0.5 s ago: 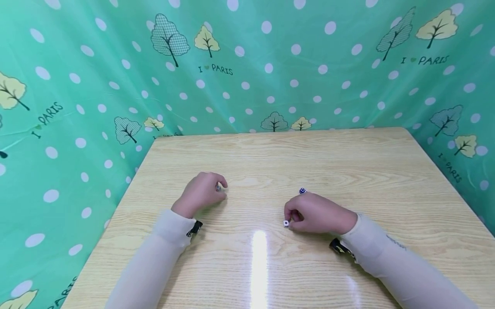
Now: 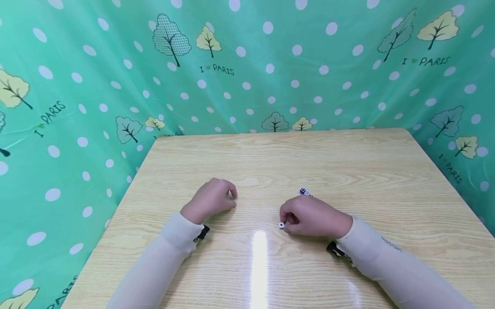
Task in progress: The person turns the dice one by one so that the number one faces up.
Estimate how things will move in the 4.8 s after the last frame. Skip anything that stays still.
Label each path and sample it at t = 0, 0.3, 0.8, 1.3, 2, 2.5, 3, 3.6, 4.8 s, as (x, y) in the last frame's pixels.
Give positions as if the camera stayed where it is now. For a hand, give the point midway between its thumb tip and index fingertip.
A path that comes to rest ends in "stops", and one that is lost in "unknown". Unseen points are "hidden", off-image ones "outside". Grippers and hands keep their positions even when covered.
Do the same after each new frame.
small white die: (282, 225) (280, 227) (280, 227) (280, 227) (280, 227) (280, 226) (279, 227) (266, 221) (251, 211)
small red die: hidden hidden (310, 197) (310, 197) (310, 197) (311, 196) (310, 196) (306, 203) (294, 219)
left hand: (230, 203) (236, 208) (248, 216) (255, 221) (268, 227) (274, 231) (274, 230) (262, 225) (247, 214)
right hand: (283, 228) (284, 227) (299, 206) (305, 198) (310, 198) (310, 200) (310, 201) (306, 207) (294, 223)

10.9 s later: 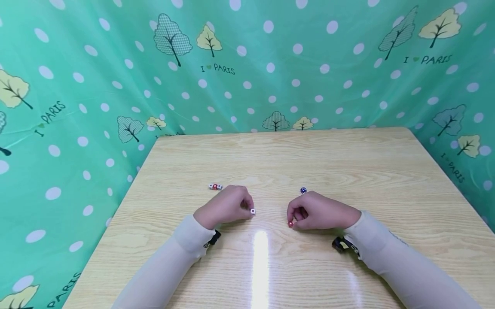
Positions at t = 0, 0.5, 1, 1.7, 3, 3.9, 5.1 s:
small white die: (253, 211) (243, 201) (232, 190) (225, 185) hidden (224, 187) (224, 187)
small red die: (291, 224) (290, 224) (291, 224) (290, 224) (283, 226) (282, 226) (263, 208)
left hand: (249, 216) (239, 204) (229, 192) (221, 188) (241, 202) (272, 232) (258, 211)
right hand: (290, 227) (291, 227) (290, 228) (290, 227) (283, 228) (309, 187) (302, 198)

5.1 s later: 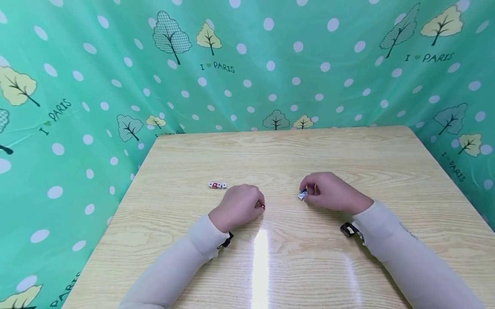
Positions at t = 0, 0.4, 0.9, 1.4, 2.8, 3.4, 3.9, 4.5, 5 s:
small red die: (263, 207) (252, 200) (239, 188) (235, 186) (259, 220) stops
larger white die: (302, 197) (301, 196) (302, 196) (301, 199) (288, 223) (290, 223) hidden hidden hidden
left hand: (257, 210) (249, 202) (235, 191) (232, 190) (254, 224) stops
right hand: (302, 197) (300, 199) (300, 201) (300, 202) (287, 225) (290, 227) (288, 225) (289, 228) (287, 221)

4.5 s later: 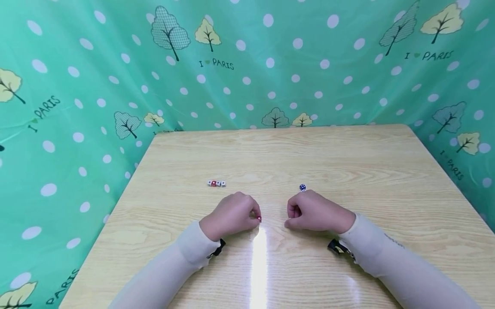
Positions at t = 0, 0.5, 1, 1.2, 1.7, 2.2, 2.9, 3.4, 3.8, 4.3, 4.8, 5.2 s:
right hand: (288, 225) (287, 219) (287, 216) (286, 216) (286, 212) (288, 213) (286, 216) (287, 215) stops

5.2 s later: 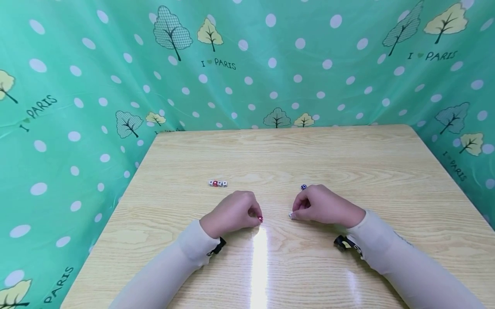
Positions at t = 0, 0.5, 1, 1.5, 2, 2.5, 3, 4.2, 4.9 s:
small red die: (261, 219) (261, 219) (261, 219) (260, 219) (260, 220) (258, 216) (249, 205) (232, 185) (229, 183)
left hand: (257, 223) (257, 223) (257, 223) (257, 223) (257, 222) (255, 220) (245, 207) (228, 188) (224, 185)

